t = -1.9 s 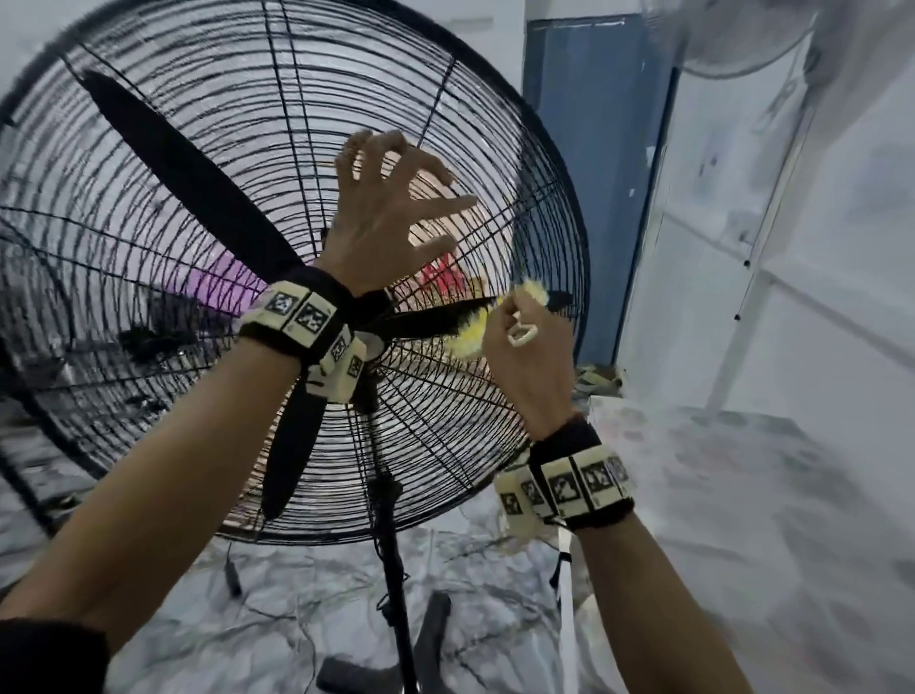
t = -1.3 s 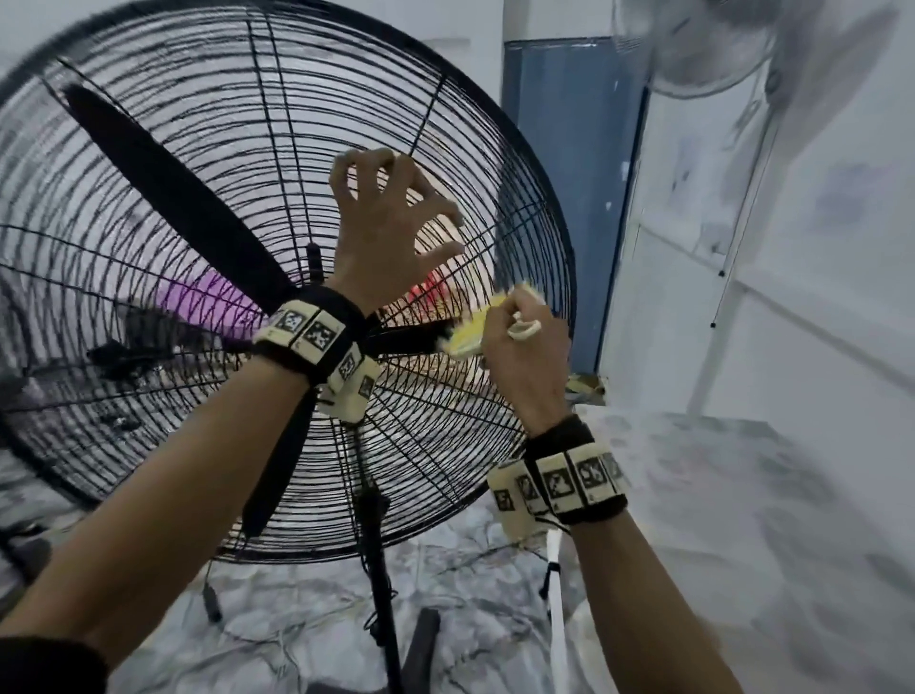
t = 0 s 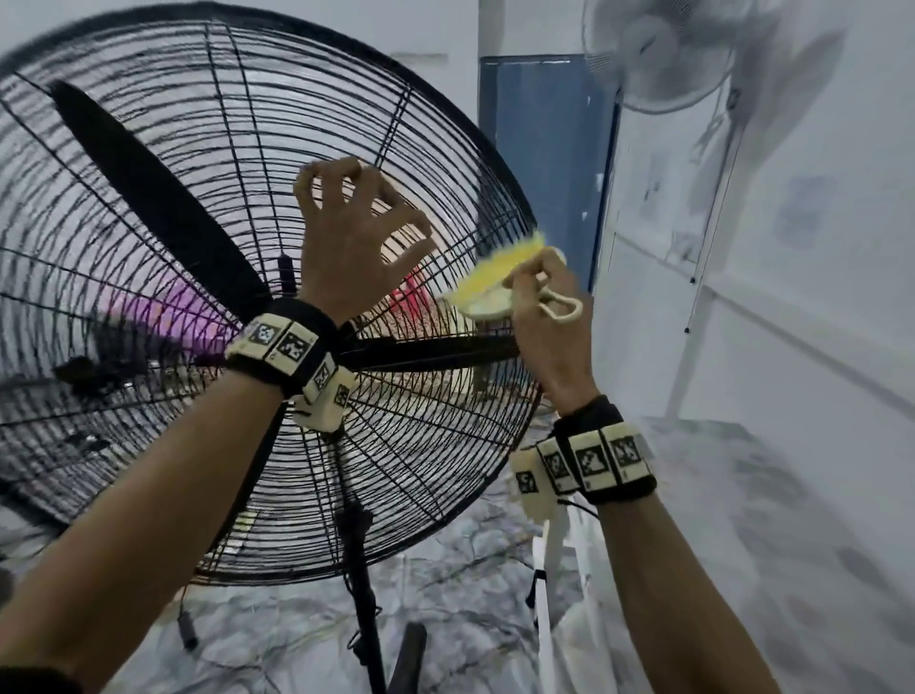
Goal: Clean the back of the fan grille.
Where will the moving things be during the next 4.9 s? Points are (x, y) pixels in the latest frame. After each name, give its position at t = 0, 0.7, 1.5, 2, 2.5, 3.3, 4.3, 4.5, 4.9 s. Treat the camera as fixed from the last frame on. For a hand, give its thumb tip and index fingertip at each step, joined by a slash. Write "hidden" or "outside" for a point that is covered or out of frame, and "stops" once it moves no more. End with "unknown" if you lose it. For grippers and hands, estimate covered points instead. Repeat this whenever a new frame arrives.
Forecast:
small hand brush with yellow bristles: (500, 280) (542, 328) (563, 274) (573, 238) (567, 204) (575, 198) (572, 231) (564, 298) (561, 306)
left hand: (431, 232)/(411, 222) (423, 228)/(405, 219) (418, 225)/(400, 221) (426, 225)/(412, 222) (384, 261)/(371, 164) (368, 282)/(366, 166) (376, 278)/(372, 165) (378, 276)/(377, 167) (373, 270)/(361, 166)
right hand: (523, 278)/(515, 289) (556, 297)/(574, 290) (560, 240)/(562, 217) (588, 221)/(590, 198) (585, 187)/(587, 183) (605, 189)/(595, 193) (605, 190)/(603, 174) (567, 245)/(564, 236) (567, 251)/(562, 246)

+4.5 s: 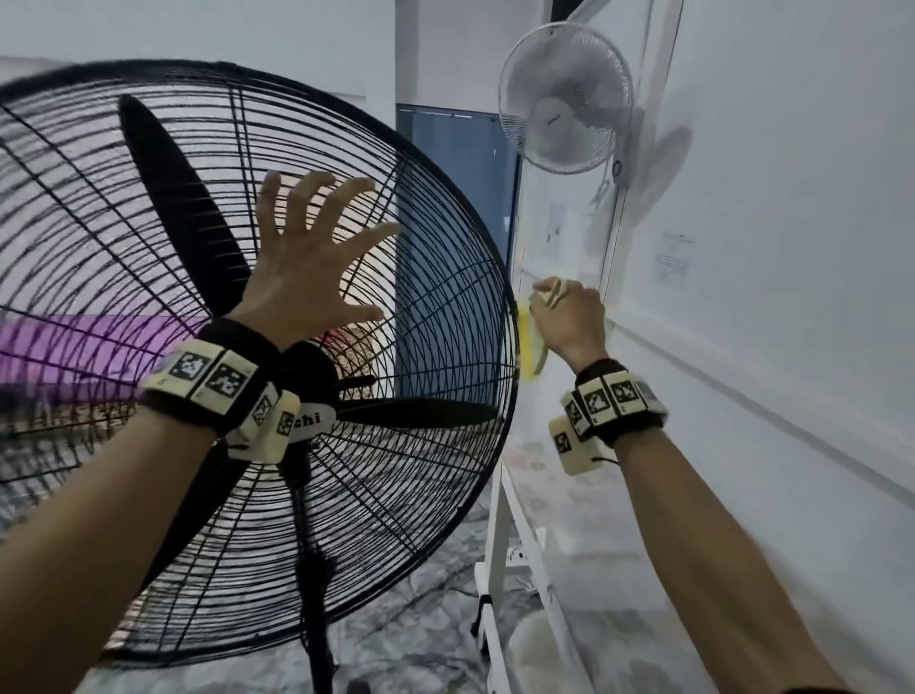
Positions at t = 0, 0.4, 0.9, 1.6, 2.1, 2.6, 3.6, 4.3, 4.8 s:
small hand brush with yellow bristles: (535, 335) (533, 342) (540, 245) (526, 263) (443, 336) (467, 309) (376, 381) (310, 402) (333, 393)
left hand: (379, 319)/(383, 222) (373, 314)/(369, 220) (367, 316)/(358, 225) (378, 320)/(371, 229) (378, 316)/(371, 228) (380, 316)/(375, 228) (356, 298)/(381, 224) (323, 280)/(346, 209) (325, 281)/(345, 212)
right hand: (537, 291)/(532, 283) (538, 296)/(531, 291) (568, 225)/(566, 222) (573, 250)/(563, 235) (457, 339)/(443, 343) (486, 324)/(469, 323) (391, 381)/(381, 399) (317, 420)/(310, 441) (343, 373)/(342, 407)

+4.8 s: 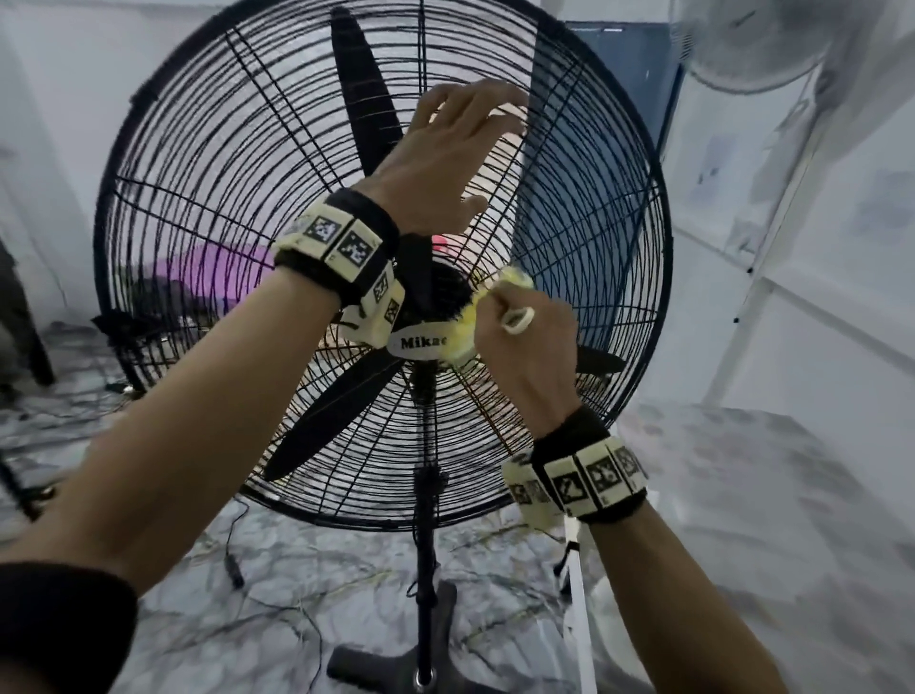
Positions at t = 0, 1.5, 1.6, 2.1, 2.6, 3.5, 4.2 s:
small hand brush with yellow bristles: (480, 315) (534, 253) (528, 218) (557, 254) (555, 216) (583, 207) (585, 158)
left hand: (477, 205)/(506, 129) (468, 171)/(509, 127) (477, 175)/(508, 128) (493, 172)/(508, 131) (501, 176)/(510, 133) (499, 147)/(502, 129) (510, 155)/(503, 131)
right hand: (491, 297)/(488, 329) (540, 232)/(530, 259) (532, 227)/(526, 251) (556, 227)/(545, 254) (553, 208)/(539, 227) (590, 198)/(576, 220) (595, 143)/(582, 163)

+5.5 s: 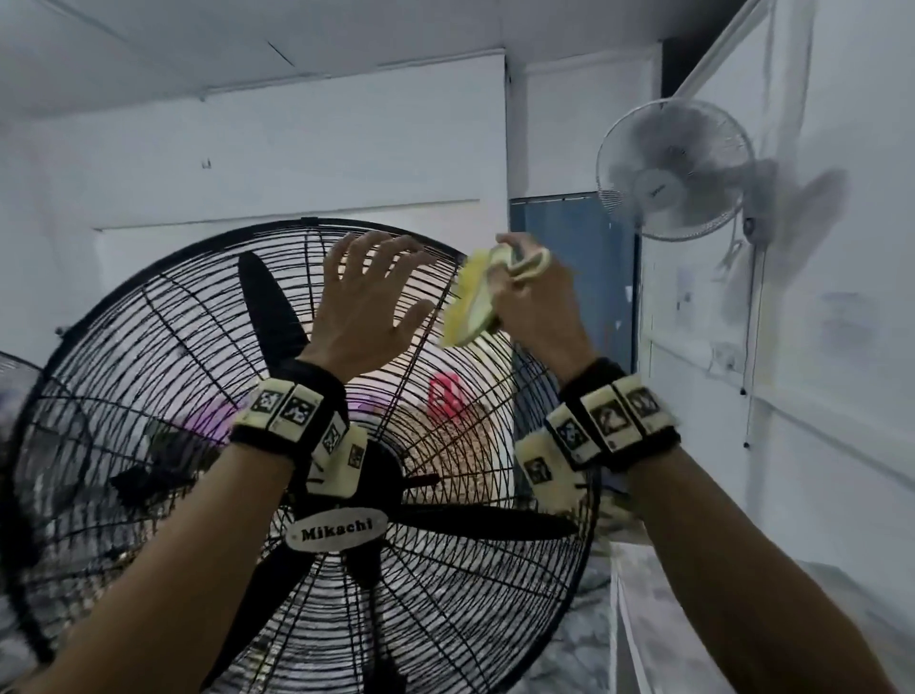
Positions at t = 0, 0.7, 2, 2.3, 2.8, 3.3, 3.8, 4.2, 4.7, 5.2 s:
small hand brush with yellow bristles: (479, 293) (474, 241) (545, 320) (460, 250) (498, 221) (475, 267) (511, 279) (480, 288) (411, 355) (425, 332)
left hand: (429, 303)/(425, 261) (414, 303)/(413, 259) (417, 305)/(415, 260) (408, 303)/(409, 259) (405, 310)/(405, 253) (410, 311)/(406, 254) (381, 350)/(365, 236) (382, 362)/(370, 241) stops
right hand: (496, 264)/(498, 244) (499, 211)/(485, 205) (555, 283)/(554, 296) (469, 198)/(469, 223) (531, 193)/(521, 199) (497, 242)/(484, 229) (542, 257)/(531, 238) (517, 243)/(500, 224) (429, 337)/(449, 308) (446, 325)/(460, 290)

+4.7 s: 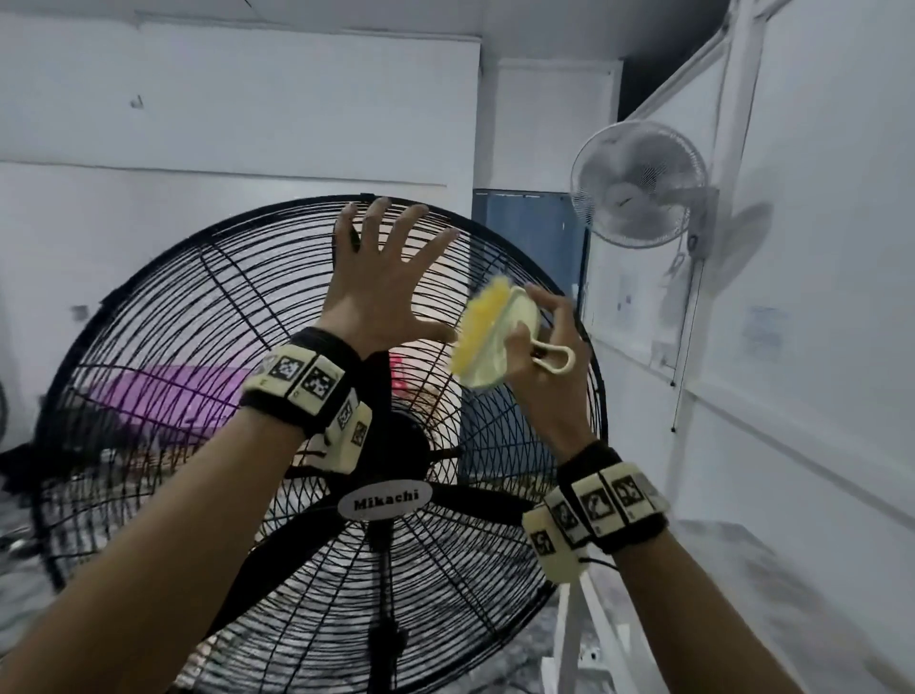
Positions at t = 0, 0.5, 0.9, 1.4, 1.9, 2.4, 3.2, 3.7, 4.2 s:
small hand brush with yellow bristles: (496, 333) (514, 314) (492, 342) (430, 438) (467, 383) (411, 491) (410, 470) (387, 453) (373, 436)
left hand: (457, 338)/(443, 228) (454, 337)/(442, 228) (427, 367)/(443, 246) (426, 366)/(445, 247) (420, 364)/(443, 246) (418, 380)/(407, 305) (367, 385)/(312, 322) (357, 368)/(317, 326) (351, 369)/(313, 328)
right hand: (520, 319)/(531, 295) (537, 310)/(549, 281) (514, 338)/(531, 313) (441, 429)/(449, 405) (489, 375)/(503, 351) (427, 484)/(433, 455) (416, 470)/(422, 435) (399, 451)/(398, 414) (391, 428)/(394, 390)

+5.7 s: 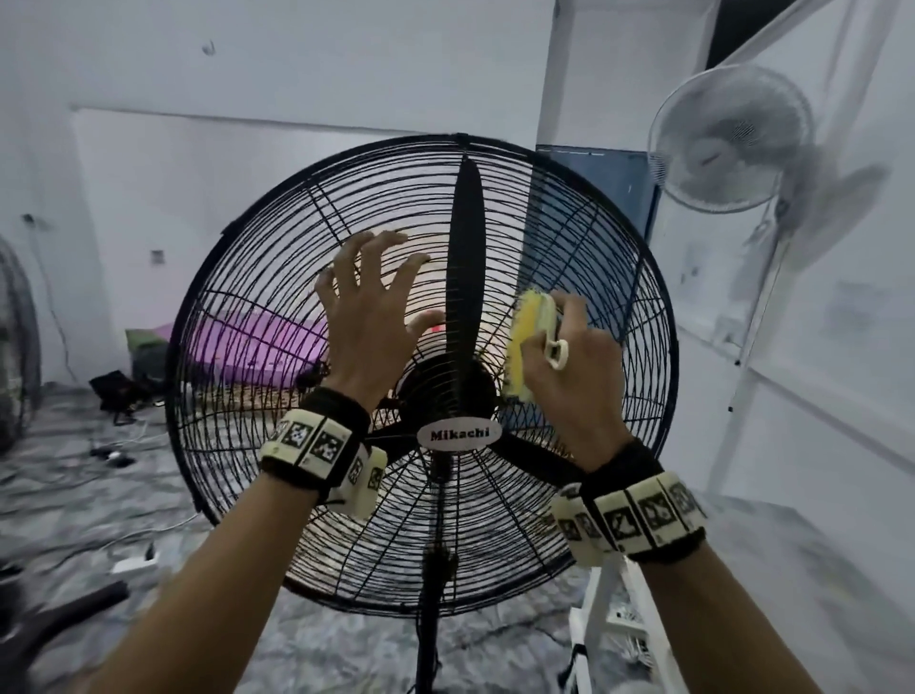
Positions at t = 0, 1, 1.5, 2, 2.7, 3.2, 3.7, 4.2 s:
small hand brush with yellow bristles: (532, 343) (549, 276) (477, 194) (536, 223) (540, 162) (597, 180) (606, 190) (600, 178)
right hand: (544, 322)/(553, 298) (540, 265)/(561, 235) (470, 201)/(488, 171) (557, 196)/(558, 215) (528, 109)/(545, 143) (614, 110)/(623, 136) (618, 108)/(654, 96) (591, 100)/(608, 88)

